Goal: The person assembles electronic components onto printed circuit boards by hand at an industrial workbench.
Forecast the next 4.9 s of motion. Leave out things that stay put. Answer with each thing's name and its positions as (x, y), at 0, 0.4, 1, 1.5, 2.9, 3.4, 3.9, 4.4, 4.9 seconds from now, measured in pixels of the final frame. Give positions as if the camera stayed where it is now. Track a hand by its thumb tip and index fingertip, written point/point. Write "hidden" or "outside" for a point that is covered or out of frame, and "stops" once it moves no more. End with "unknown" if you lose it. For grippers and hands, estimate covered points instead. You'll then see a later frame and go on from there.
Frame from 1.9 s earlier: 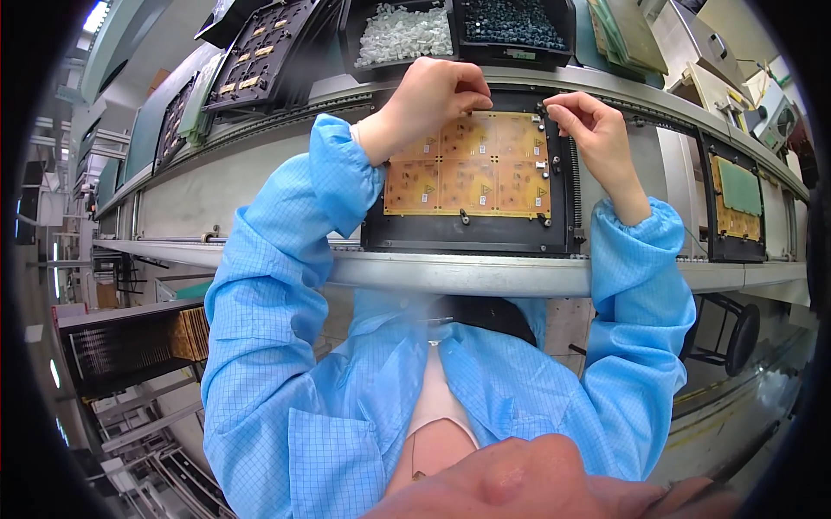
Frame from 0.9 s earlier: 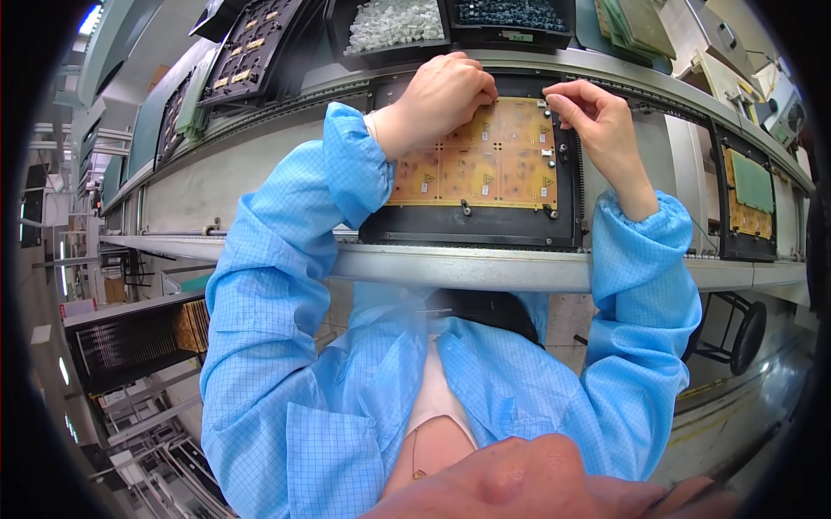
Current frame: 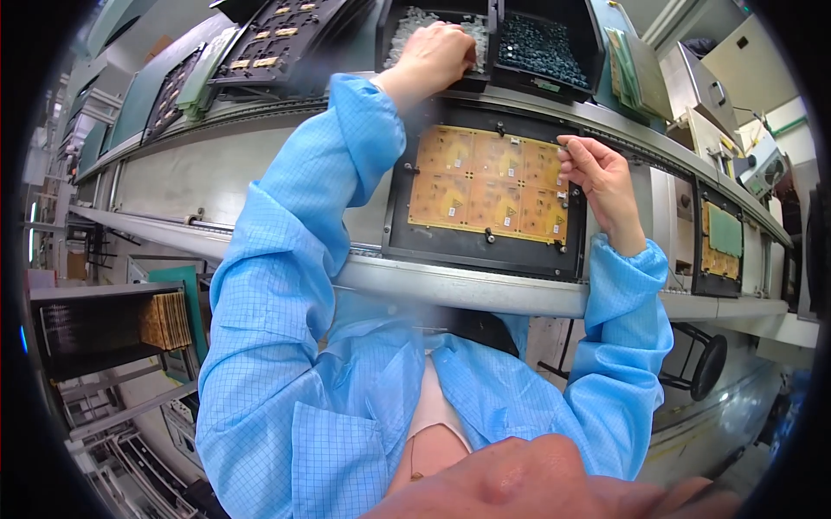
small dark blue component: (561, 140) (549, 148) (536, 142) (536, 142) hidden hidden hidden (541, 149) (541, 149)
small dark blue component: hidden hidden hidden hidden (543, 58) (565, 126) (561, 139) (561, 183) (561, 195)
left hand: (468, 60)/(464, 56) (460, 47)/(462, 41) (475, 42)/(474, 42) (479, 42)/(481, 37) (522, 177)/(528, 172) (517, 177)/(520, 173) (500, 143)/(508, 137) (436, 39)/(434, 35) (452, 29)/(451, 27)
right hand: (574, 141)/(559, 137) (568, 149)/(552, 148) (559, 146)/(553, 138) (562, 149)/(561, 136) (554, 63)/(550, 62) (572, 132)/(565, 122) (567, 146)/(558, 135) (566, 189)/(560, 178) (565, 197)/(563, 190)

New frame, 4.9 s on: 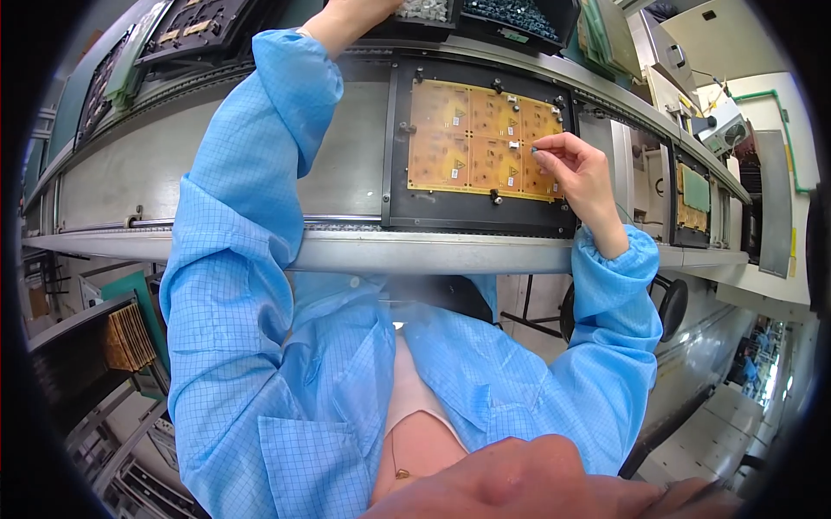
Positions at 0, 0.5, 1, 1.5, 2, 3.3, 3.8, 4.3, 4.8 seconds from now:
small white connector: hidden hidden hidden hidden (429, 77) (478, 90) (482, 88) hidden hidden
small dark blue component: hidden hidden hidden hidden hidden outside (538, 72) (520, 86) (518, 103)
left hand: outside outside outside (433, 24)/(430, 29) (441, 80)/(449, 78) (462, 88)/(460, 81) (462, 88)/(461, 85) (465, 101)/(463, 93) outside
right hand: (538, 153)/(534, 145) (539, 155)/(539, 148) (544, 154)/(546, 151) (547, 153)/(551, 154) (546, 151)/(554, 147) (510, 2)/outside (529, 73)/(521, 64) (523, 87)/(514, 79) (528, 101)/(510, 94)

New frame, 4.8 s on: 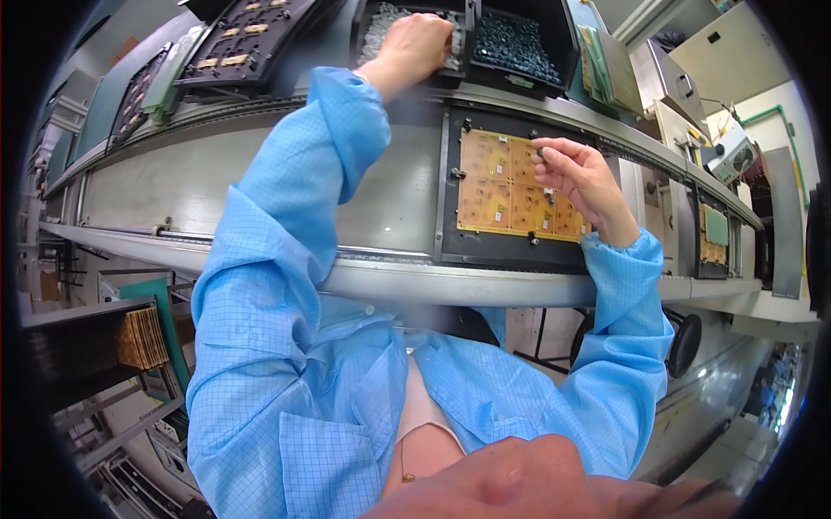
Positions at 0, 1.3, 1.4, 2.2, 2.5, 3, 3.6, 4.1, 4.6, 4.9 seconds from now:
small white connector: hidden hidden hidden (447, 61) (462, 133) (467, 143) (512, 182) (512, 182) (512, 183) (521, 186)
small dark blue component: (539, 151) (514, 145) (513, 145) (517, 152) stops
left hand: (444, 42)/(440, 39) (464, 48)/(458, 45) (464, 46)/(458, 44) (453, 58)/(450, 61) (470, 128)/(473, 132) (467, 149)/(480, 143) (506, 175)/(500, 169) (500, 171)/(496, 167) (497, 176)/(495, 172) (507, 179)/(504, 175)
right hand: (548, 150)/(532, 143) (542, 148)/(545, 144) (543, 148)/(546, 143) (544, 116)/(550, 116) (522, 52)/(521, 47) (500, 51)/(505, 46) (507, 36)/(521, 41) (519, 28)/(518, 28) (534, 28)/(523, 22) (542, 43)/(540, 36)

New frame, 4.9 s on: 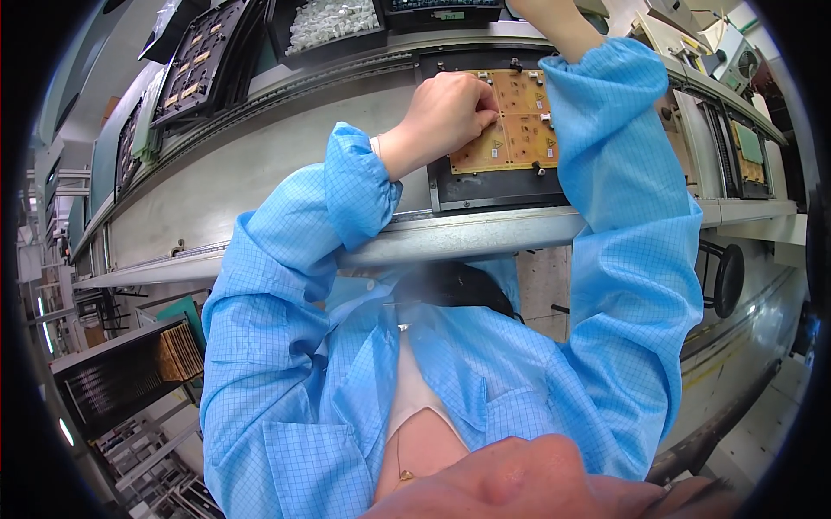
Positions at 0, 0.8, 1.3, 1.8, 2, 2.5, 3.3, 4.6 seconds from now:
black carrier tray: (525, 128) (525, 128) (525, 128) (525, 128) (523, 116) (391, 136) (357, 148) (357, 148)
yellow circuit board panel: (527, 117) (527, 117) (527, 117) (527, 117) (525, 107) (387, 129) (352, 158) (352, 158)
green cover plate: hidden hidden hidden hidden hidden hidden (151, 105) (354, 106)
small white connector: (499, 115) (482, 115) (482, 115) (482, 115) (482, 115) (482, 115) (482, 115) hidden
small dark blue component: hidden (523, 119) (529, 121) (526, 123) (537, 122) (424, 138) (424, 138) hidden
left hand: (489, 115)/(487, 111) (454, 154)/(453, 149) (461, 162)/(463, 159) (459, 180)/(471, 172) (459, 182)/(469, 175) (317, 208)/(331, 197) (157, 111)/(138, 118) (326, 159)/(324, 72)
right hand: outside (530, 124)/(523, 109) (539, 121)/(537, 107) (544, 120)/(533, 102) (543, 119)/(532, 103) (525, 65)/(517, 56) (511, 61)/(506, 54) (397, 73)/(394, 90)

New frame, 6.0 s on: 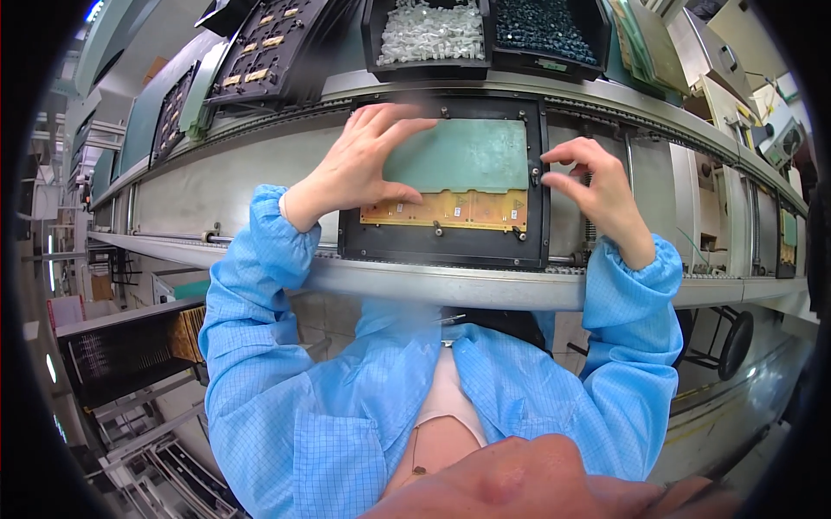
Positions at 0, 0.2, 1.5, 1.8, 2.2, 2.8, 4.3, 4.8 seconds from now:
black carrier tray: (444, 182) (444, 182) (444, 182) (527, 176) (682, 217) stops
yellow circuit board panel: (444, 197) (444, 197) (444, 197) (519, 195) (675, 238) stops
green cover plate: (454, 154) (451, 154) (459, 148) (540, 155) (689, 198) stops
black carrier tray: (266, 49) (266, 49) (266, 49) (266, 49) (266, 49) (264, 72) (448, 174) (522, 139)
left hand: (412, 197)/(433, 122) (401, 195)/(422, 126) (368, 164)/(369, 136) (435, 172)/(452, 135) (376, 76)/(356, 57) (240, 117)/(208, 124) (370, 190)/(360, 144) (255, 218)/(233, 209)
right hand: (552, 180)/(548, 157) (546, 189)/(540, 165) (486, 229)/(485, 206) (439, 276)/(427, 243) (542, 242)/(548, 225) (600, 218)/(608, 211) (554, 182)/(552, 167) (615, 149)/(621, 128)

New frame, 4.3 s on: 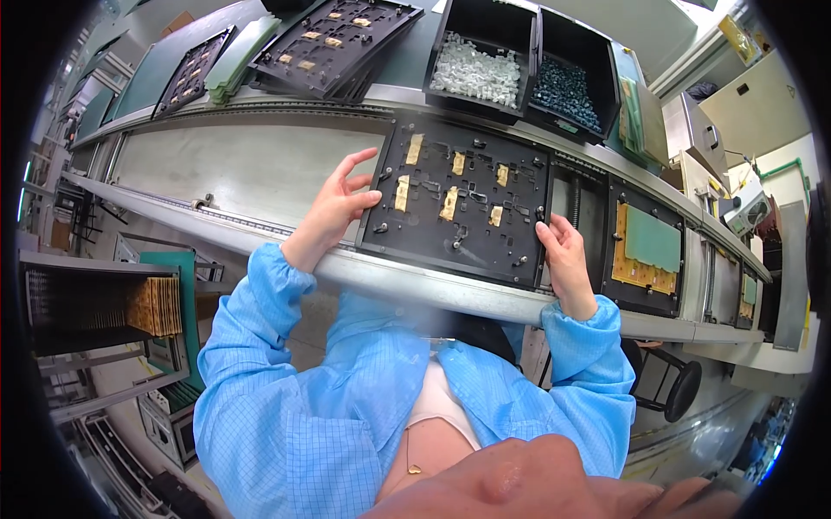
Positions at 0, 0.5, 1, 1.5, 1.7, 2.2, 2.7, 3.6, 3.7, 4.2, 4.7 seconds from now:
black carrier tray: (457, 199) (514, 183) (505, 163) (466, 207) stops
yellow circuit board panel: hidden hidden (153, 279) (213, 272) (335, 229) (492, 157) (489, 188) (478, 196) stops
left hand: (379, 198)/(376, 154) (258, 199)/(239, 183) (178, 276)/(158, 274) (239, 304)/(231, 294) (336, 294)/(341, 291) (379, 273)/(398, 276) (372, 237)/(389, 232) (414, 184)/(407, 172) (413, 185)/(406, 174) (400, 180)/(400, 173) (397, 223)/(395, 205)
right hand: (541, 222)/(539, 211) (595, 203)/(602, 186) (578, 139)/(575, 120) (421, 216)/(410, 198) (376, 213)/(368, 197) (507, 119)/(503, 112) (485, 152)/(487, 141) (491, 175)/(488, 152) (498, 178)/(496, 155) (545, 213)/(552, 193) (554, 220)/(556, 206)

